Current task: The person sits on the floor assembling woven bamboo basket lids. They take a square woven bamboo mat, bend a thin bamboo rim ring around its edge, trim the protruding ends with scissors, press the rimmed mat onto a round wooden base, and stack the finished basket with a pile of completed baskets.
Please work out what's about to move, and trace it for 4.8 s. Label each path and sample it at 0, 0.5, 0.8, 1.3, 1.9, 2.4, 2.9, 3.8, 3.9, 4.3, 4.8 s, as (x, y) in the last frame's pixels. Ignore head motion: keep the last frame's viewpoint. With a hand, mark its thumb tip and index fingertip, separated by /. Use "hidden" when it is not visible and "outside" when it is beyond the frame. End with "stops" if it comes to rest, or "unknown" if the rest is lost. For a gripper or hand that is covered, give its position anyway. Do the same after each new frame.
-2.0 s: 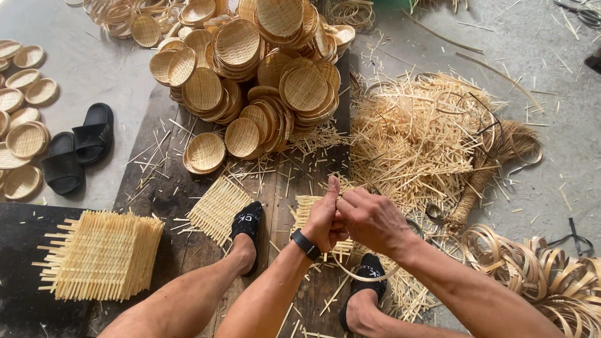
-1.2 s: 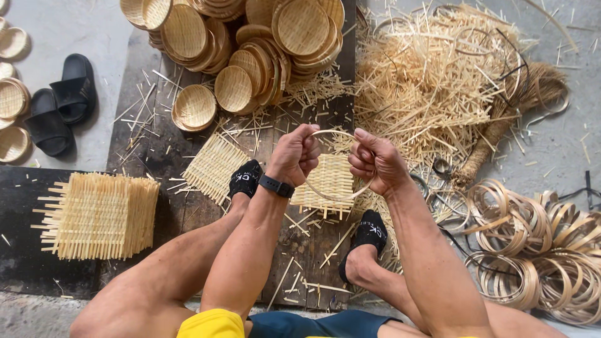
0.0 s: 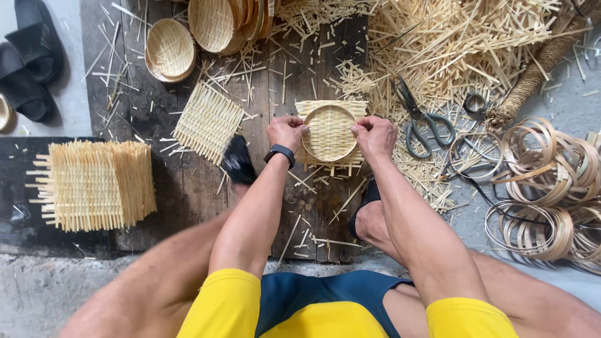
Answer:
woven bamboo mat: (330, 134) (330, 134) (335, 123) (336, 123) (334, 123) (333, 123) (330, 132) (346, 117) (348, 118) (346, 127) (347, 126)
large metal scissors: (420, 120) (420, 120) (420, 120) (420, 120) (420, 120) (420, 120) (420, 120) (406, 137) (404, 148) (377, 145) (375, 135)
left hand: (309, 122)/(303, 115) (307, 125)/(303, 120) (342, 99)/(345, 93) (342, 106)/(341, 102) (343, 104)/(342, 103) (342, 105)/(339, 107) (345, 111)/(342, 104) (349, 147)/(345, 115) (343, 150)/(352, 115) (349, 154)/(331, 121) (340, 157)/(341, 120)
right hand: (353, 123)/(356, 119) (351, 122)/(354, 118) (352, 122)/(355, 118) (324, 153)/(327, 171) (326, 153)/(325, 164) (347, 113)/(350, 120) (383, 92)/(389, 104) (406, 156)/(416, 143) (400, 168)/(411, 155) (382, 157)/(406, 146) (391, 140)/(403, 134)

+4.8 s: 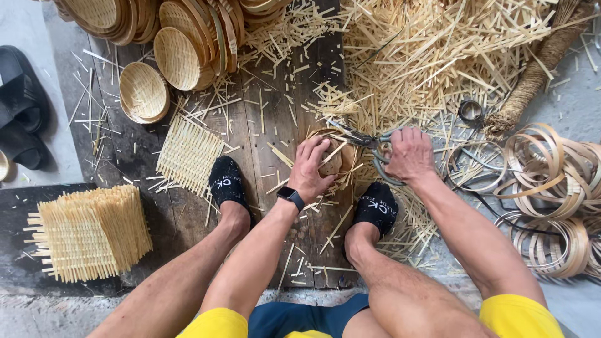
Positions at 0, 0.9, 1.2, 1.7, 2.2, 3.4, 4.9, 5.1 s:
thin bamboo rim ring: (329, 156) (321, 153) (321, 153) (319, 152) stops
round wooden mold with block handle: (330, 157) (322, 154) (322, 153) (321, 154) (320, 155) (320, 156) (315, 155) (315, 154)
large metal scissors: (372, 145) (366, 142) (371, 143) (371, 145) (373, 145) (369, 144) (408, 181) (440, 95)
left hand: (333, 177)/(329, 140) (322, 169)/(325, 139) (319, 169)/(329, 140) (323, 177)/(321, 139) (337, 171)/(321, 137) (315, 176)/(330, 148) (332, 174)/(327, 149) (328, 178)/(326, 150)
right hand: (388, 151)/(400, 144) (385, 149)/(394, 143) (392, 147)/(400, 143) (393, 149)/(398, 145) (389, 151)/(399, 142) (387, 147)/(395, 140) (410, 201)/(419, 191) (418, 114)/(451, 110)

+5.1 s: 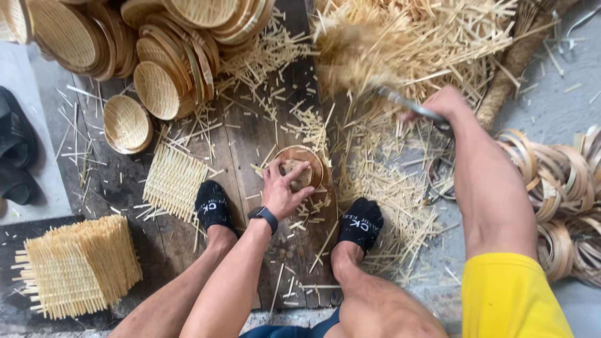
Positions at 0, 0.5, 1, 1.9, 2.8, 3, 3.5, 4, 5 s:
thin bamboo rim ring: (298, 169) (299, 170) (316, 174) (312, 186) (314, 167) (306, 165) outside hidden hidden
woven bamboo mat: hidden hidden hidden hidden (314, 167) (306, 165) outside hidden hidden
round wooden mold with block handle: (298, 170) (298, 171) (316, 176) (312, 186) (325, 174) (327, 176) (352, 174) (325, 169) (300, 158)
large metal scissors: (411, 105) (381, 116) (380, 129) stops
woven bamboo mat: (175, 181) (175, 181) (175, 181) (175, 181) (175, 181) (175, 181) (175, 181) (175, 181) (160, 169)
left hand: (312, 193)/(308, 165) (282, 146)/(280, 142) (313, 146)/(312, 142) (293, 180)/(293, 175) (306, 164)/(306, 156) (298, 154)/(305, 148) (37, 4)/outside (304, 158)/(312, 172) (193, 174)/(189, 176)
right hand: (395, 124)/(426, 118) (373, 141)/(386, 132) (325, 158)/(329, 159) (326, 182)/(329, 185) (316, 177)/(326, 168) (324, 175)/(328, 172) (364, 171)/(352, 166) (343, 164)/(328, 153) (313, 162)/(310, 160)

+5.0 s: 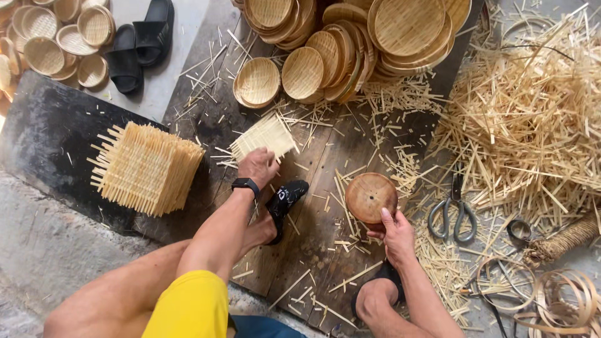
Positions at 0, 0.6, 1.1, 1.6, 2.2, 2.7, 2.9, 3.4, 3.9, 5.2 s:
woven bamboo mat: (263, 142) (380, 203) (375, 211) stops
thin bamboo rim ring: hidden (506, 294) (506, 294) (506, 294) (506, 294) (506, 294) (506, 294) (506, 305) (465, 320) (380, 225)
left hand: (276, 160)/(272, 159) (358, 239)/(351, 197) (347, 203)/(338, 197) (346, 202)/(340, 198) (353, 221)/(371, 196) (345, 230)/(366, 217) (343, 236)/(364, 219) (353, 239)/(368, 216) (429, 256)/(438, 250) (379, 175)/(362, 188)
right hand: (383, 208)/(378, 205) (392, 215)/(395, 211) (389, 217)/(393, 210) (386, 216)/(391, 211) (386, 214)/(391, 211) (415, 219)/(411, 218) (437, 213)/(432, 215) (481, 308)/(479, 307) (465, 299)/(491, 294) (414, 195)/(415, 217)

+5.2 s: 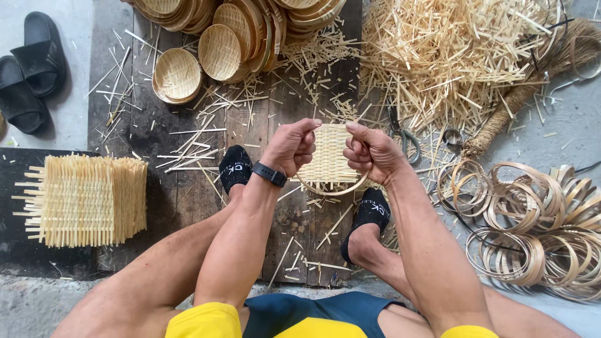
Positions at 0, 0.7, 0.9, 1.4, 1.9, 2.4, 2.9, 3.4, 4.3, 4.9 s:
left hand: (317, 117)/(307, 133) (303, 149)/(301, 138) (303, 150)/(298, 142) (302, 149)/(297, 143) (305, 150)/(300, 145) (309, 136)/(304, 133) (333, 128)/(332, 129) (336, 128)/(334, 132) (323, 133)/(319, 135) (329, 175)/(331, 158)
right hand: (353, 125)/(359, 143) (344, 151)/(347, 145) (343, 152)/(346, 146) (344, 150)/(346, 146) (343, 150)/(346, 145) (342, 151)/(344, 161) (319, 176)/(318, 192) (338, 140)/(341, 145) (569, 122)/(563, 128) (392, 161)/(405, 153)

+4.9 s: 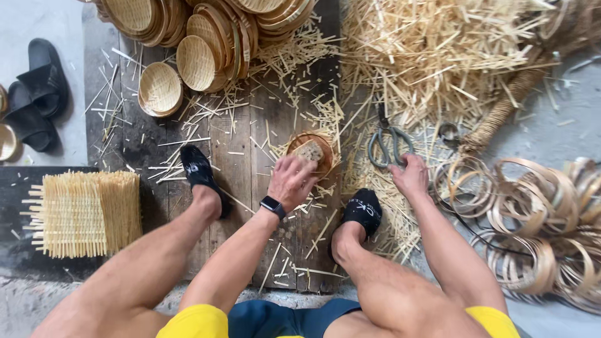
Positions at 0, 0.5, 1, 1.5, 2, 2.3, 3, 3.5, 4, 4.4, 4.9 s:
large metal scissors: (387, 137) (387, 159) (364, 166) (376, 162) (369, 158) (366, 157) (361, 156) stops
round wooden mold with block handle: (311, 154) (309, 148) (323, 156) (322, 154) (319, 158) (320, 161) (320, 160) (317, 157) stops
left hand: (316, 178)/(315, 162) (317, 153)/(310, 123) (341, 164)/(307, 138) (332, 167)/(315, 133) (322, 170)/(317, 139) (312, 172)/(324, 147) (330, 176)/(336, 149) (324, 177)/(333, 157) (327, 174)/(318, 140) (322, 172)/(311, 142) (314, 174)/(322, 148)
right hand: (385, 160)/(400, 151) (382, 180)/(385, 170) (365, 180)/(390, 174) (389, 167)/(399, 165) (376, 170)/(392, 159) (378, 169)/(388, 158) (383, 164)/(387, 157) (380, 165)/(386, 157) (379, 163)/(388, 157) (377, 169)/(385, 159) (375, 162)/(381, 156)

